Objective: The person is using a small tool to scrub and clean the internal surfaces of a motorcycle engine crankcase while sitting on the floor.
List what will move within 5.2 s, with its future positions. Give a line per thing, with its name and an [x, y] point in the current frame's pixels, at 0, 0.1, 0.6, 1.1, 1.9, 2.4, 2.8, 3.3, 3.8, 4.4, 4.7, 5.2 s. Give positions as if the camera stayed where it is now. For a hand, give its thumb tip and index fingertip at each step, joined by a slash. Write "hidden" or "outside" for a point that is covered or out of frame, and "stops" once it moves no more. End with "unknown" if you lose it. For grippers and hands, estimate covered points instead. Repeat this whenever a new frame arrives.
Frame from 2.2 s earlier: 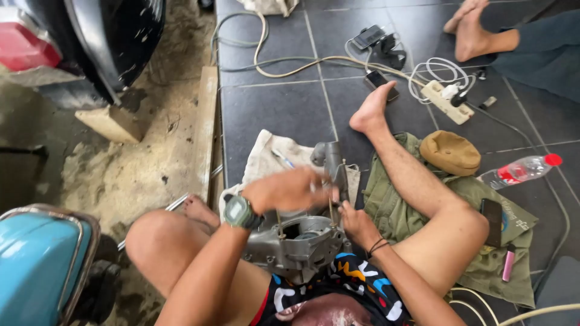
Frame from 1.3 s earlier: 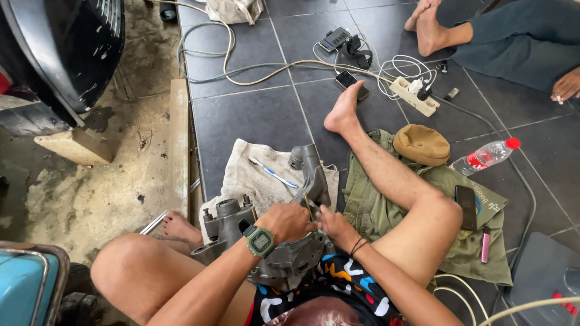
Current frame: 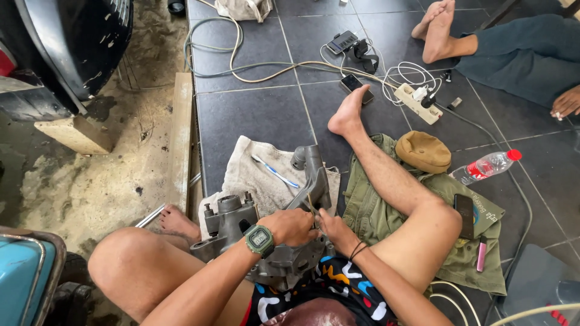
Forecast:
small metal scrubbing tool: [312, 208] [320, 196] [319, 199] [320, 196] [322, 194] [316, 201] [322, 192] [315, 206] [323, 194] [322, 189] [321, 195] [316, 202]
left hand: [318, 229]/[298, 236] [316, 230]/[297, 234] [317, 230]/[298, 237] [320, 226]/[299, 228] [320, 225]/[310, 222] [313, 205]/[308, 200] [314, 201]/[309, 196] [313, 200]/[311, 195] [309, 196]/[308, 195] [311, 203]/[308, 195] [310, 200]/[308, 195] [309, 199]/[307, 195]
right hand: [319, 218]/[320, 211] [322, 208]/[325, 202] [321, 207]/[320, 207] [324, 206]/[326, 203] [322, 203]/[323, 205] [320, 208]/[322, 205] [325, 201]/[327, 198] [318, 216]/[320, 210] [324, 201]/[326, 199] [324, 199]/[327, 196] [322, 202]/[326, 198] [318, 211]/[321, 206]

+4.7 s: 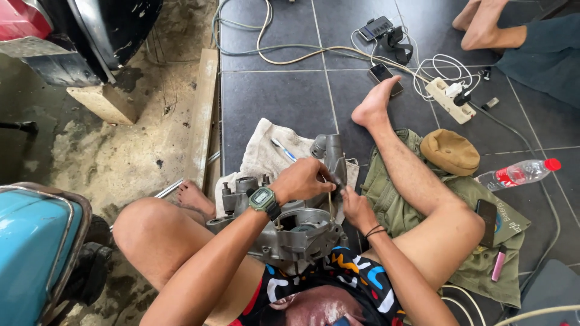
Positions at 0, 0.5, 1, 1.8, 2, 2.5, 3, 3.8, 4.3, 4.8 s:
left hand: [330, 188]/[328, 183] [329, 187]/[327, 183] [318, 155]/[332, 111] [257, 90]/[311, 46] [259, 97]/[311, 49] [311, 131]/[330, 101] [337, 198]/[331, 193] [333, 193]/[326, 186] stops
right hand: [341, 192]/[344, 188] [335, 200]/[338, 196] [342, 188]/[346, 185] [339, 201]/[342, 201] [341, 197]/[340, 204] [345, 192]/[347, 188] [339, 203]/[342, 194] [347, 193]/[348, 194] [339, 202]/[343, 196] [345, 200]/[344, 191]

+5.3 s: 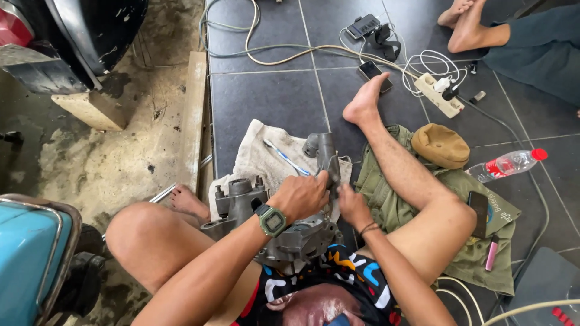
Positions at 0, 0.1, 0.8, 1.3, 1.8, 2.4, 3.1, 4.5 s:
small metal scrubbing tool: [337, 183] [339, 182] [327, 197] [337, 174] [326, 192] [328, 195] [333, 184] [341, 176]
left hand: [327, 191]/[315, 187] [327, 189]/[316, 185] [327, 243]/[293, 231] [318, 247]/[294, 234] [317, 247]/[294, 235] [320, 251]/[295, 234] stops
right hand: [338, 191]/[340, 189] [338, 188]/[340, 187] [328, 205]/[329, 198] [339, 183]/[343, 180] [328, 204]/[333, 193] [331, 205]/[334, 197] [336, 192]/[338, 193] [343, 184]/[344, 188]

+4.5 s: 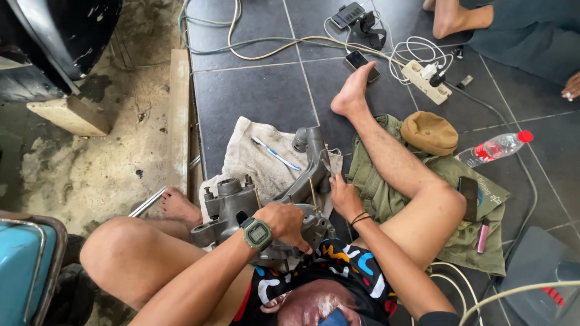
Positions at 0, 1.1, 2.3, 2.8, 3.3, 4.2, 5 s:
small metal scrubbing tool: [329, 170] [310, 200] [319, 188] [317, 191] [319, 185] [320, 180] [311, 198]
left hand: [310, 249]/[287, 230] [302, 258]/[292, 230] [306, 259]/[289, 232] stops
right hand: [331, 179]/[333, 183] [316, 212]/[325, 211] [324, 196]/[328, 198] [324, 200]/[329, 202] [324, 196]/[330, 200] [329, 192]/[333, 194] [317, 206]/[323, 210]

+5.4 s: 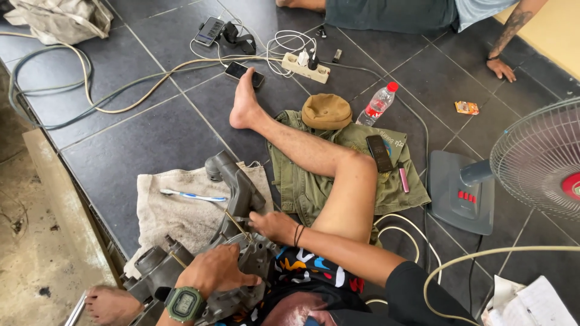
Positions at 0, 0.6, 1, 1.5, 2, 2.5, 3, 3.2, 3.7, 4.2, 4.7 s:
small metal scrubbing tool: [241, 218] [245, 203] [242, 215] [242, 192] [240, 214] [246, 194] [242, 206] [245, 190] [241, 212] [244, 195] [241, 208]
left hand: [256, 283]/[232, 262] [256, 280]/[229, 273] [256, 282]/[226, 275] [256, 282]/[224, 285] [255, 282]/[222, 284] [257, 283]/[222, 291] [255, 279]/[223, 288] [257, 281]/[221, 289] [256, 279]/[223, 285] stops
right hand: [253, 226]/[259, 221] [255, 208]/[261, 211] [253, 221]/[261, 220] [256, 200]/[261, 199] [251, 221]/[258, 221] [257, 201]/[262, 204] [251, 211]/[258, 213] [257, 195]/[260, 198] [251, 216]/[260, 218] [254, 200]/[260, 204] [252, 213]/[259, 215]

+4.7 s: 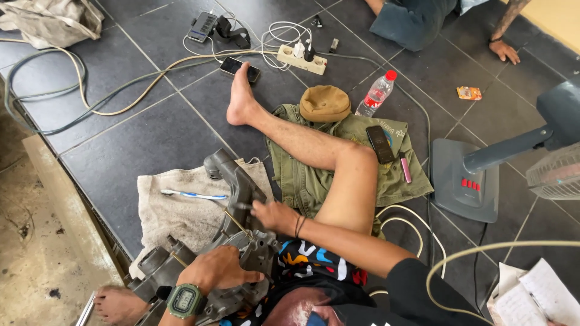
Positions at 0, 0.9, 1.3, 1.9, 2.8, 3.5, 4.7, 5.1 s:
small metal scrubbing tool: [243, 206] [244, 189] [244, 195] [245, 188] [247, 197] [249, 187] [251, 205] [249, 193]
right hand: [254, 211]/[261, 212] [257, 196]/[263, 196] [254, 203]/[260, 203] [256, 195]/[260, 193] [252, 202]/[258, 201] [257, 197]/[259, 190] [259, 213]/[254, 209] [260, 201]/[257, 195]

